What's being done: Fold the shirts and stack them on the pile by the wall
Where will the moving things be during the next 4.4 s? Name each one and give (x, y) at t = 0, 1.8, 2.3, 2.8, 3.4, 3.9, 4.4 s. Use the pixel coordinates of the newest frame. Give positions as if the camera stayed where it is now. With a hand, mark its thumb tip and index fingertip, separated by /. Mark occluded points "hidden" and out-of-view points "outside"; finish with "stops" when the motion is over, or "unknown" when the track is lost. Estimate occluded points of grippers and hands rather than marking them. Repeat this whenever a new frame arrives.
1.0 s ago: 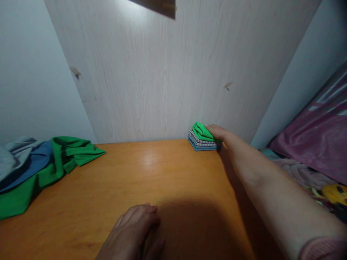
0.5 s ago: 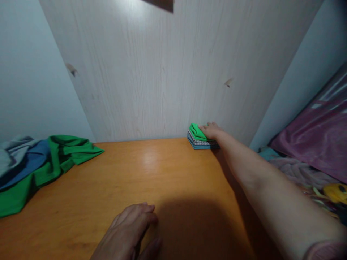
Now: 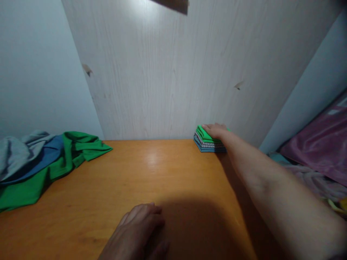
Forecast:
right hand: (202, 125)/(203, 126) (227, 125)/(223, 128) (249, 140)/(243, 145) unknown

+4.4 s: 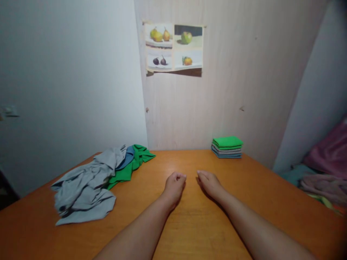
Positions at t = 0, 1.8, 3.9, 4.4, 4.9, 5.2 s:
grey polo shirt: (87, 188) (87, 188) (123, 186) (138, 191) (131, 193) (137, 196)
left hand: (188, 175)/(185, 180) (146, 166)/(147, 168) (166, 178)/(165, 173) (137, 177)/(135, 172) (174, 189)/(176, 185) (184, 202)/(188, 199)

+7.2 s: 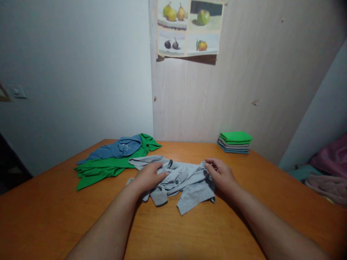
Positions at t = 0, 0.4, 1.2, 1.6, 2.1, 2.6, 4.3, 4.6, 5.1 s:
grey polo shirt: (179, 181) (190, 202) (194, 197) (199, 188) (190, 187) (178, 191) (191, 185) (192, 188) (194, 192)
left hand: (166, 172)/(166, 169) (173, 203)/(184, 202) (174, 165)/(175, 161) (208, 227)/(205, 203) (175, 181)/(176, 184) (168, 170)/(174, 164) (135, 153)/(131, 149) (161, 158)/(160, 152) (188, 187)/(182, 188)
right hand: (207, 164)/(205, 162) (201, 171)/(198, 164) unknown

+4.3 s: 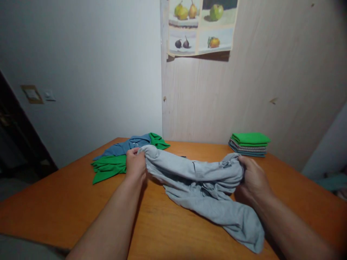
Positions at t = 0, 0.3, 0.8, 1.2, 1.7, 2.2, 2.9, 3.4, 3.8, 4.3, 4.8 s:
grey polo shirt: (201, 186) (201, 190) (204, 194) (202, 200) (201, 201) (200, 203) (200, 204) (201, 204) (201, 205) (200, 205) (202, 202)
left hand: (145, 152)/(141, 147) (170, 157)/(169, 152) (197, 188)/(191, 189) (191, 182)/(188, 189) (200, 184)/(193, 183) (197, 187)/(194, 185) (197, 191)/(197, 191) (196, 194)/(201, 196) (199, 193)/(199, 188) (199, 178)/(195, 185) (201, 183)/(195, 188)

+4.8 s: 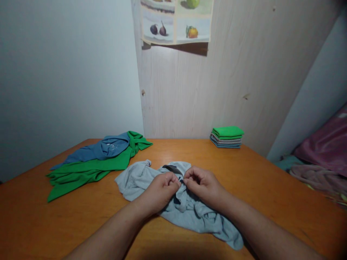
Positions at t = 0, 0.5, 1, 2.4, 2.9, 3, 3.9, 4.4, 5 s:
left hand: (183, 183)/(177, 188) (182, 184)/(178, 189) (179, 188)/(178, 191) (183, 184)/(177, 190) (183, 194)/(186, 201) (179, 187)/(183, 190) (152, 158)/(154, 160) (143, 150)/(147, 156) (152, 164)/(153, 168)
right hand: (186, 182)/(186, 182) (186, 184)/(186, 186) (186, 186)/(186, 188) (185, 184)/(186, 186) (186, 180)/(189, 185) (187, 181)/(190, 184) (202, 163)/(203, 168) (205, 156)/(200, 163) (199, 175)/(198, 175)

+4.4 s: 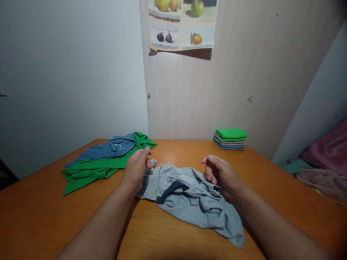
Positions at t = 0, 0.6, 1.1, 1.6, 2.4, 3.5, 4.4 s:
grey polo shirt: (187, 197) (186, 197) (185, 188) (185, 188) (188, 195) (185, 199) (186, 198)
left hand: (150, 149)/(153, 155) (157, 163)/(158, 167) (154, 154)/(154, 156) (153, 156)/(154, 157) (148, 153)/(151, 156) (173, 177)/(172, 170) (176, 173)/(169, 181)
right hand: (209, 156)/(203, 163) (202, 175)/(201, 175) (212, 161)/(212, 159) (213, 161)/(210, 159) (216, 163)/(210, 166) (205, 195)/(191, 173) (203, 193)/(190, 177)

